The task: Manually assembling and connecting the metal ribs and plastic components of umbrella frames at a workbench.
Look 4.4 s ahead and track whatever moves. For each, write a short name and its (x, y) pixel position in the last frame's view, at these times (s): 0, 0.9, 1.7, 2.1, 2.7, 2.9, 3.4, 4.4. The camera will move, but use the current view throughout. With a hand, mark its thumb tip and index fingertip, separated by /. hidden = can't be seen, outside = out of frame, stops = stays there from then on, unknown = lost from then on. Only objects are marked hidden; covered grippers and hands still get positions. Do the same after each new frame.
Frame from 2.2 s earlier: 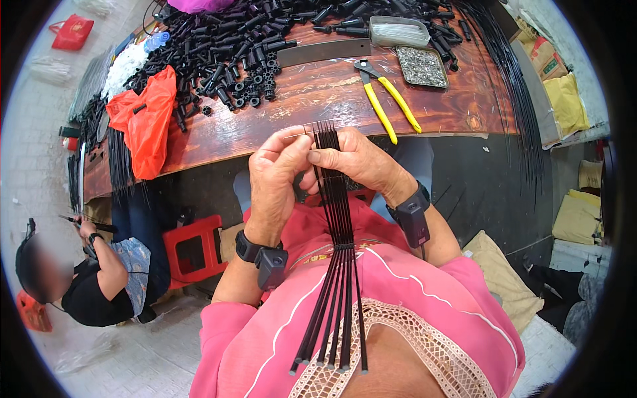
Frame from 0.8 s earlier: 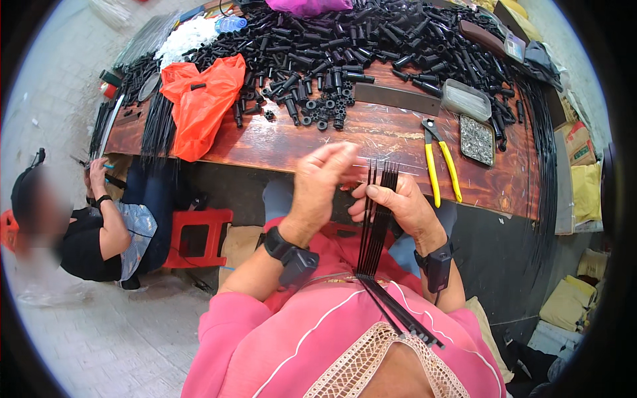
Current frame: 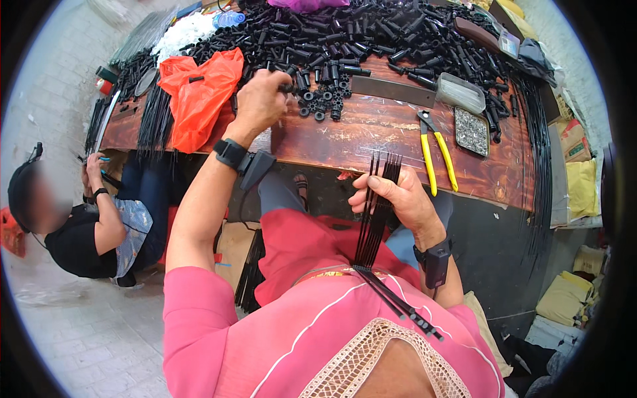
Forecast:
black plastic flanged top cap: (285, 89) hidden (322, 145) (325, 147) (324, 144) (323, 145) stops
left hand: (278, 90)/(283, 80) (277, 86)/(270, 84) (342, 137)/(349, 124) (346, 139)/(351, 124) (346, 136)/(355, 125) (344, 136)/(353, 124) (345, 139)/(351, 122) (344, 148)/(351, 126)
right hand: (371, 177)/(360, 184) (369, 179)/(356, 185) (361, 182)/(348, 187) stops

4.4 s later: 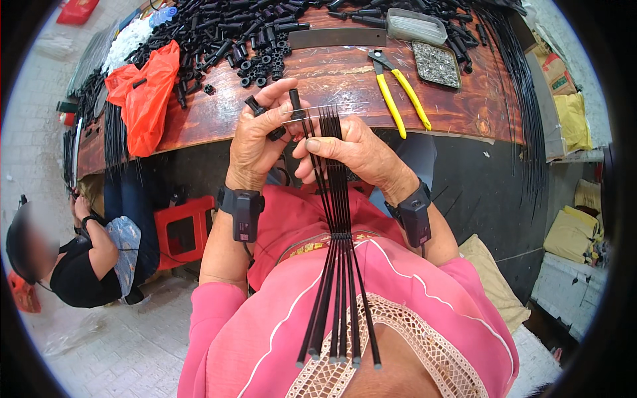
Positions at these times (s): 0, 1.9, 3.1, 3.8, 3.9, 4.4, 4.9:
bundle of black umbrella ribs: (336, 199) (336, 197) (339, 194) (341, 193) (340, 191) (336, 190) (329, 187)
black plastic flanged top cap: (263, 115) (274, 130) (275, 133) (275, 132) (273, 131) (272, 129) (273, 123)
left hand: (286, 108)/(291, 83) (293, 105)/(291, 96) (281, 113)/(298, 100) (281, 119)/(286, 89) (278, 118)/(285, 90) (278, 114)/(280, 84) (286, 103)/(288, 80)
right hand: (310, 142)/(299, 150) (305, 129)/(305, 136) (318, 124)/(315, 143) (314, 130)/(325, 148) (314, 128)/(324, 144) (315, 122)/(324, 141) (318, 120)/(318, 119)

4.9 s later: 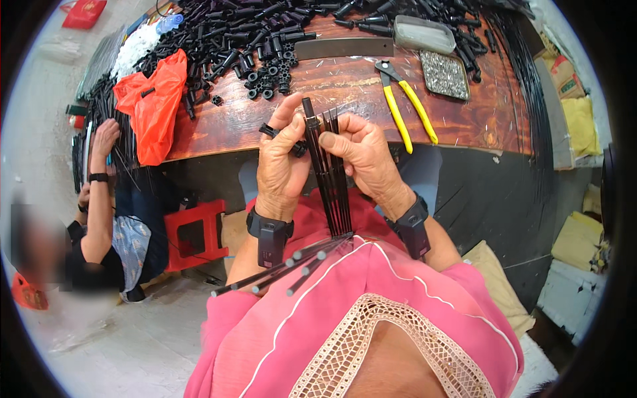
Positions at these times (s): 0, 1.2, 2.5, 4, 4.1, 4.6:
black plastic runner sleeve: (310, 111) (320, 116) (323, 112) (318, 118) (318, 117) hidden
black plastic flanged top cap: (281, 138) (287, 141) (310, 80) (307, 92) (307, 92) (311, 98)
left hand: (293, 119)/(295, 94) (309, 141)/(312, 98) (313, 75)/(322, 65) (303, 110)/(310, 54) (304, 116)/(309, 55) (312, 132)/(322, 67)
right hand: (325, 136)/(325, 134) (329, 140)/(310, 122) (332, 131)/(320, 132) (328, 129)/(316, 128) (328, 128)/(316, 128) (330, 127)/(316, 123)

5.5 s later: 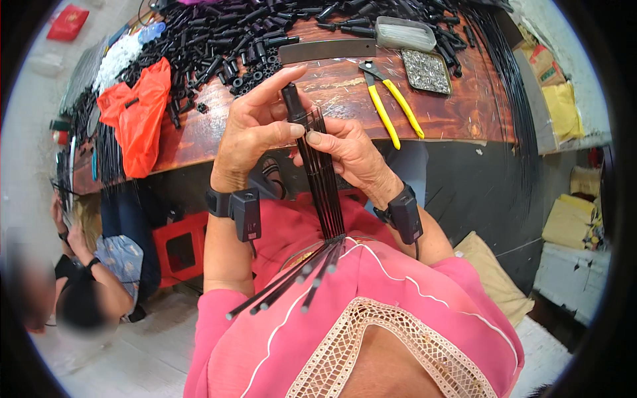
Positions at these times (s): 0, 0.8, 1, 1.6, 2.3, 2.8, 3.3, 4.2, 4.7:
bundle of black umbrella ribs: (325, 202) (330, 198) (331, 197) (329, 197) (314, 176) (300, 173) (294, 171) (289, 172) (282, 178)
black plastic flanged top cap: (294, 103) (279, 107) (287, 102) (283, 100) (281, 84) (267, 88) (260, 93) (253, 97) (241, 104)
left hand: (300, 133)/(299, 70) (280, 142)/(251, 83) (283, 139)/(261, 80) (281, 140)/(255, 78) (283, 128)/(277, 118) (275, 105)/(270, 101) (263, 103)/(258, 98) (248, 111)/(254, 105) (238, 115)/(247, 108)
right hand: (311, 131)/(299, 132) (304, 143)/(285, 136) (308, 143)/(289, 134) (306, 142)/(288, 133) (298, 127)/(285, 109) (282, 127)/(271, 105) (276, 129)/(283, 118) (275, 132)/(275, 141) (261, 143)/(268, 153)

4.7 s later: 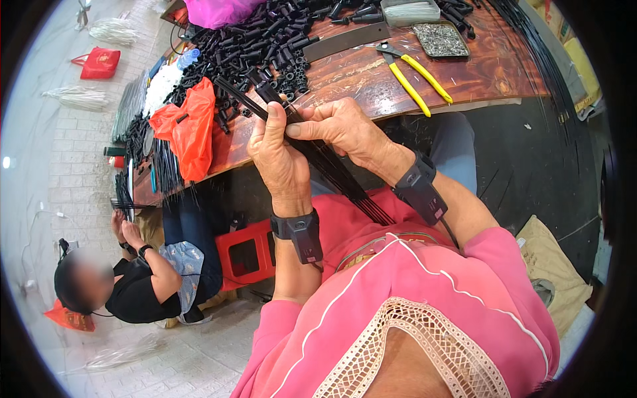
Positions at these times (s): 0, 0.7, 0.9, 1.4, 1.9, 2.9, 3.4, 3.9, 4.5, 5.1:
bundle of black umbrella ribs: (317, 156) (312, 171) (308, 172) (305, 169) (305, 166) (308, 163) (306, 161) (308, 156) (306, 166) (300, 160)
black plastic flanged top cap: (271, 97) (262, 115) (257, 117) (253, 118) (256, 117) (262, 112) (263, 112) (268, 112) (273, 128) (266, 122)
left hand: (271, 107)/(279, 101) (259, 129)/(276, 124) (254, 131)/(269, 126) (253, 130)/(266, 124) (259, 130)/(268, 123) (259, 127)/(278, 117) (254, 129)/(282, 112) (256, 130)/(288, 114) (264, 144)/(308, 124) (256, 140)/(289, 108)
right hand: (291, 125)/(302, 135) (286, 146)/(290, 146) (279, 149)/(284, 146) (280, 145)/(289, 150) (284, 141)/(291, 146) (290, 139)/(295, 140) (292, 142)/(300, 137) (295, 141)/(309, 143) (308, 157)/(294, 138) (303, 146)/(302, 120)

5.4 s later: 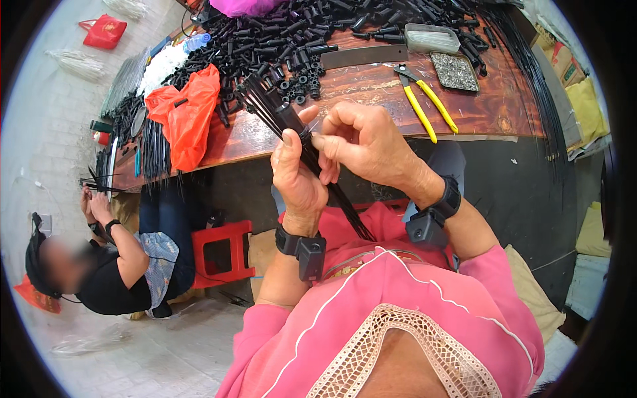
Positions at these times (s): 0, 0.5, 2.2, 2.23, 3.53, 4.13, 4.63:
bundle of black umbrella ribs: (312, 159) (316, 156) (311, 151) (311, 151) (318, 153) (334, 163) (326, 164)
black plastic flanged top cap: (290, 117) (294, 111) (287, 112) (287, 112) (298, 115) (295, 111) (311, 133)
yellow-handled pliers: (421, 99) (421, 99) (362, 144) (361, 142) (366, 134) (379, 152) (391, 175)
left hand: (276, 131)/(313, 110) (281, 126)/(317, 109) (273, 123)/(324, 109) (274, 124)/(325, 111) (272, 128)/(336, 119) (319, 131)/(331, 119) (354, 163)/(356, 145)
right hand: (319, 145)/(329, 140) (339, 142)/(338, 137) (382, 160)/(366, 125) (381, 154)/(365, 119) (383, 139)/(367, 105) (387, 200)/(375, 181) (409, 212)/(387, 183)

